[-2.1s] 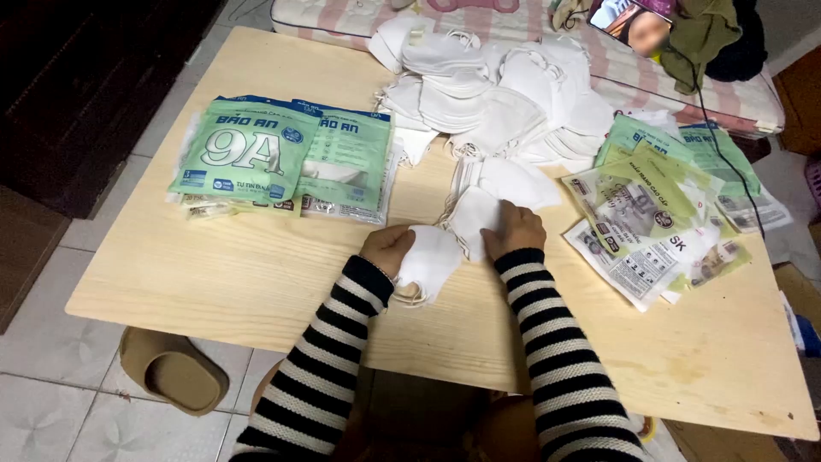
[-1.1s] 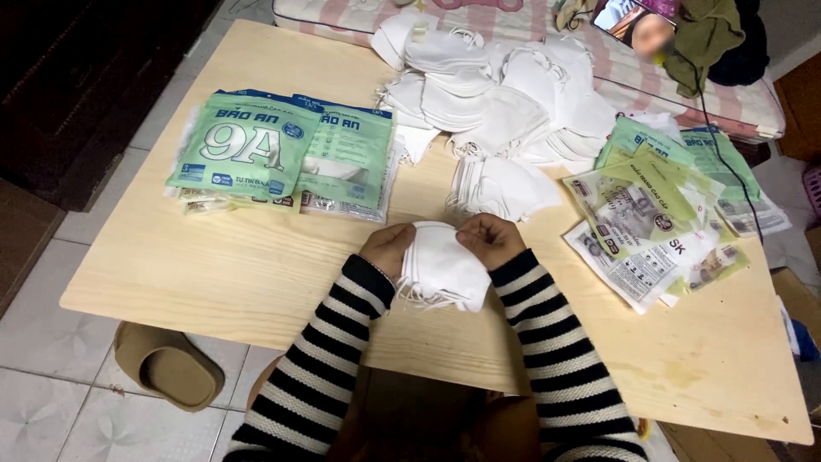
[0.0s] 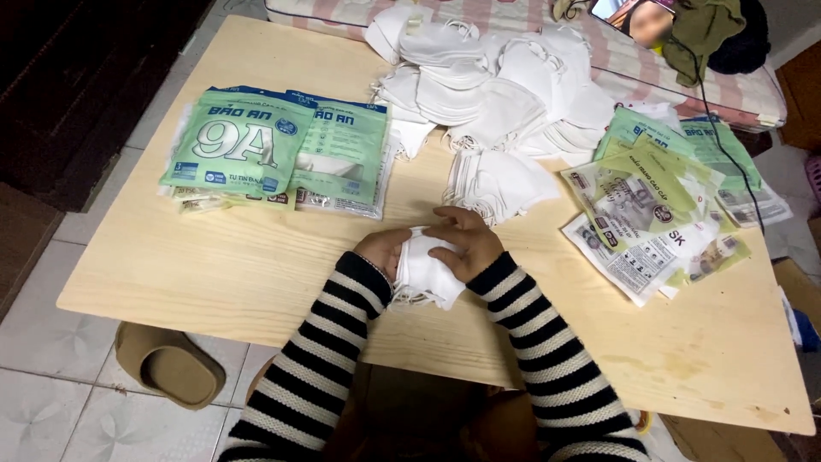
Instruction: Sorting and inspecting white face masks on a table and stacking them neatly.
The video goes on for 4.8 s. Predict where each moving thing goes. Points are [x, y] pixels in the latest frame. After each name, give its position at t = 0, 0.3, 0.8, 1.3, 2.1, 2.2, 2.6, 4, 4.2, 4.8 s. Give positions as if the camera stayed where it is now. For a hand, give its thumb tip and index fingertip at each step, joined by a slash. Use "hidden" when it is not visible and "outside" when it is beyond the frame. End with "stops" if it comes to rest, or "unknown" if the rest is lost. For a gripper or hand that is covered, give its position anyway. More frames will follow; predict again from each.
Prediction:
stack of white face masks: [423, 268] [419, 263] [430, 281] [411, 232] [422, 249] [420, 251] [418, 248] [428, 258] [426, 255] [435, 266]
white face mask: hidden hidden [507, 183] [505, 181] [484, 215] [483, 216] [480, 230] hidden hidden hidden
white face mask: hidden hidden hidden hidden hidden hidden hidden [475, 215] [474, 218] [447, 260]
left hand: [412, 231]/[421, 244] [422, 226]/[420, 223] [431, 239]/[436, 248] [381, 204]/[384, 195] [399, 219]/[401, 213] [404, 221]/[404, 216] [399, 213]/[401, 207] [405, 240]/[427, 234] [402, 236]/[420, 228] [429, 229]/[427, 229]
right hand: [428, 249]/[425, 231] [447, 255]/[450, 238] [438, 259]/[445, 249] [484, 218]/[489, 194] [489, 228]/[512, 196] [489, 229]/[509, 201] [496, 210]/[500, 201] [482, 230]/[502, 202] [482, 227]/[499, 207] [455, 241]/[458, 228]

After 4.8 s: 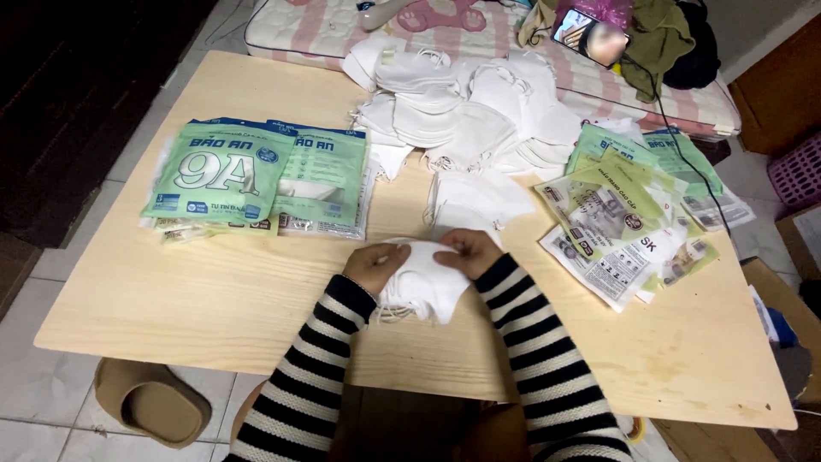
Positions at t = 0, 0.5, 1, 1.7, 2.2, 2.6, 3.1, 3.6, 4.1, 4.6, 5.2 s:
white face mask: hidden [458, 231] [456, 238] [432, 274] hidden hidden hidden hidden hidden hidden hidden
white face mask: hidden hidden hidden hidden [455, 227] [453, 231] [445, 252] [416, 268] hidden hidden hidden
white face mask: hidden hidden hidden hidden hidden hidden hidden hidden [456, 223] [475, 214] [423, 273]
left hand: [411, 246]/[409, 247] [410, 257]/[400, 253] [405, 251]/[403, 247] [409, 245]/[416, 245] [403, 247]/[407, 246] [402, 247]/[405, 247] [397, 240]/[392, 237] [387, 234]/[390, 233] [405, 249]/[403, 242] [397, 247]/[401, 239] [404, 250]/[405, 244]
right hand: [437, 256]/[439, 245] [461, 246]/[479, 215] [467, 233]/[476, 225] [435, 250]/[440, 247] [460, 241]/[475, 219] [462, 248]/[476, 227] [456, 233]/[457, 222] [427, 252]/[429, 241] [463, 233]/[480, 210] [492, 207]/[498, 204] [427, 254]/[434, 247]

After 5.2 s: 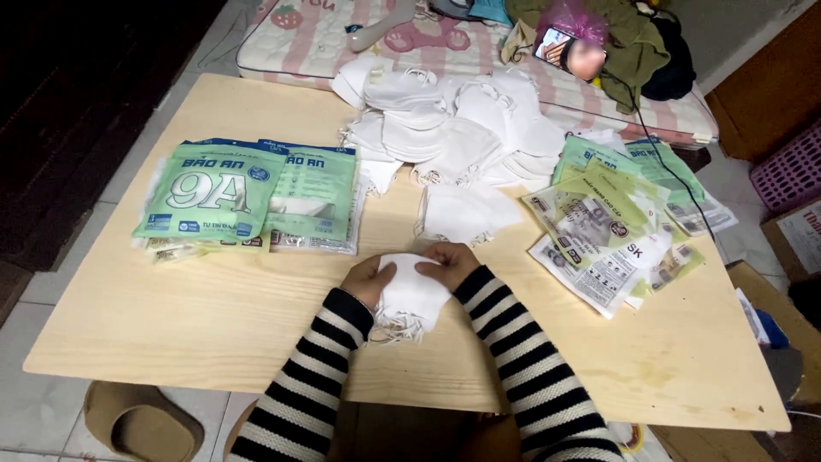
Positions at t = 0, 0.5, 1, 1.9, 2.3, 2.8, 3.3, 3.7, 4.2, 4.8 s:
stack of white face masks: [409, 295] [396, 284] [403, 287] [404, 282] [402, 283] [401, 283] [406, 300] [405, 298] [405, 300] [409, 294]
white face mask: [467, 210] [461, 212] [447, 224] [410, 267] [406, 269] hidden hidden hidden hidden hidden
white face mask: hidden hidden hidden hidden hidden [463, 210] [461, 214] [451, 236] [456, 236] [425, 272]
left hand: [395, 263]/[395, 257] [372, 253]/[375, 247] [381, 259]/[384, 253] [379, 249]/[382, 246] [381, 248]/[382, 244] [381, 256]/[384, 245] [386, 270]/[400, 254] [389, 282]/[403, 272] [387, 281]/[402, 272] [390, 252]/[395, 254]
right hand: [418, 266]/[424, 260] [442, 251]/[456, 232] [458, 245]/[479, 203] [439, 253]/[442, 254] [433, 258]/[437, 260] [444, 241]/[455, 233] [461, 246]/[462, 238] [471, 236]/[475, 225] [472, 233]/[479, 222] [443, 258]/[445, 240]

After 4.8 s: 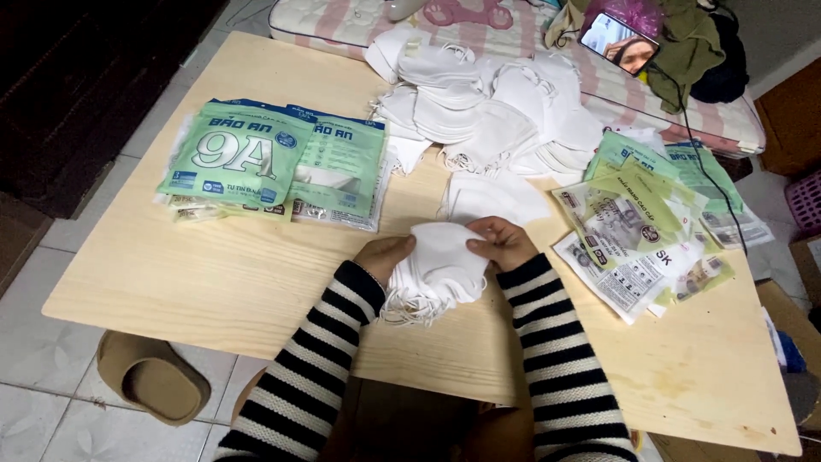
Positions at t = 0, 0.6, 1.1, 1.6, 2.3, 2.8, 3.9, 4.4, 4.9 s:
white face mask: [448, 258] [439, 276] [432, 284] [434, 284] [428, 284] [425, 281] [438, 283] hidden hidden
left hand: [415, 234]/[419, 237] [418, 250]/[414, 247] [420, 259]/[420, 252] [413, 256]/[415, 254] [424, 244]/[421, 247] [419, 242]/[422, 245] [422, 246]/[426, 243] [415, 242]/[417, 235] [411, 243]/[410, 237]
right hand: [467, 245]/[471, 227] [437, 258]/[442, 236] [429, 267]/[430, 245] [432, 261]/[435, 253] [429, 254]/[430, 250] [433, 250]/[436, 247] [439, 256]/[440, 248] [485, 223]/[499, 203] [505, 206]/[508, 202]

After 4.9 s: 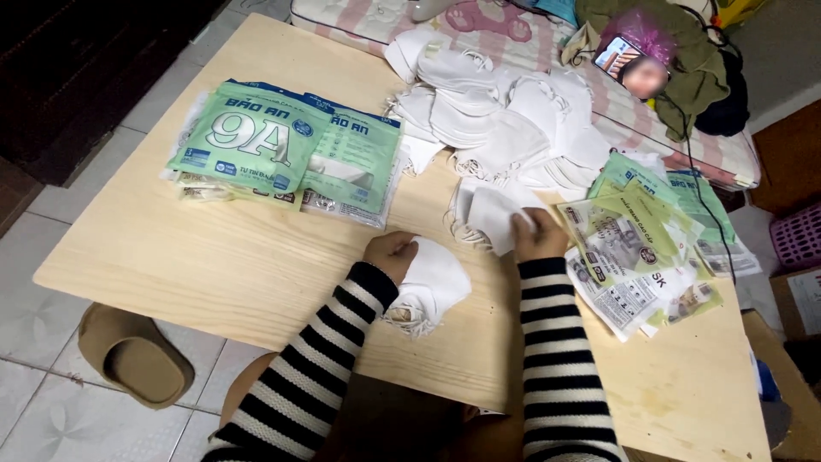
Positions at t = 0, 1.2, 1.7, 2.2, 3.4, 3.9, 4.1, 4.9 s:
white face mask: hidden [491, 204] [483, 233] [480, 232] [437, 265] hidden hidden hidden
white face mask: hidden hidden hidden hidden [478, 211] [477, 213] [476, 215] [479, 237]
left hand: [418, 244]/[416, 238] [416, 225]/[405, 220] [408, 231]/[405, 226] [414, 235]/[409, 229] [420, 231]/[417, 227] [418, 237]/[417, 231] stops
right hand: [514, 216]/[517, 212] [484, 254]/[485, 216] [495, 240]/[498, 236] [490, 239]/[501, 224] [445, 254]/[449, 245] [476, 239]/[483, 225] [481, 241]/[482, 231] [500, 232]/[508, 226]

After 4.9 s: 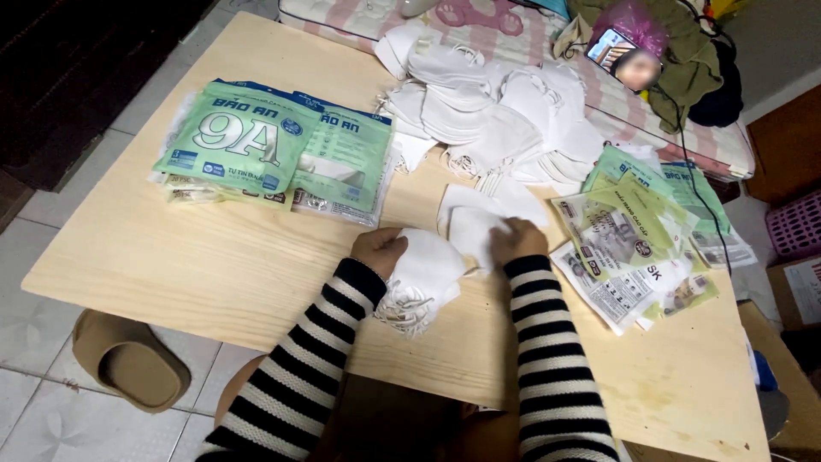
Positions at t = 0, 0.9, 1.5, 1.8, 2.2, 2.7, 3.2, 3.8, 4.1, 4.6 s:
stack of white face masks: [421, 277] [422, 273] [423, 278] [422, 277] [428, 272] [423, 269] [393, 205] [425, 259] [427, 269] [422, 269]
white face mask: [473, 234] [431, 255] hidden hidden hidden hidden hidden hidden hidden hidden
white face mask: hidden [471, 208] [468, 212] [485, 204] [441, 253] [430, 251] hidden hidden hidden hidden
small bunch of white face masks: hidden hidden hidden hidden hidden hidden [404, 298] [496, 260] [492, 260] [503, 260]
white face mask: hidden hidden hidden hidden hidden hidden hidden hidden [497, 247] [492, 270]
left hand: [411, 239]/[409, 233] [409, 233]/[408, 229] [414, 239]/[412, 234] [408, 236]/[408, 233] [405, 229]/[404, 228] [403, 229]/[399, 224] [349, 197]/[353, 189] [402, 234]/[397, 226] [412, 236]/[412, 229] [415, 239]/[420, 228]
right hand: [494, 229]/[502, 222] [455, 230]/[456, 228] [483, 226]/[496, 215] [509, 208]/[515, 206] [463, 246]/[468, 244] [459, 242]/[464, 243] [404, 290]/[422, 257] [506, 260]/[519, 233] [505, 258]/[516, 236] [509, 249]/[514, 239]

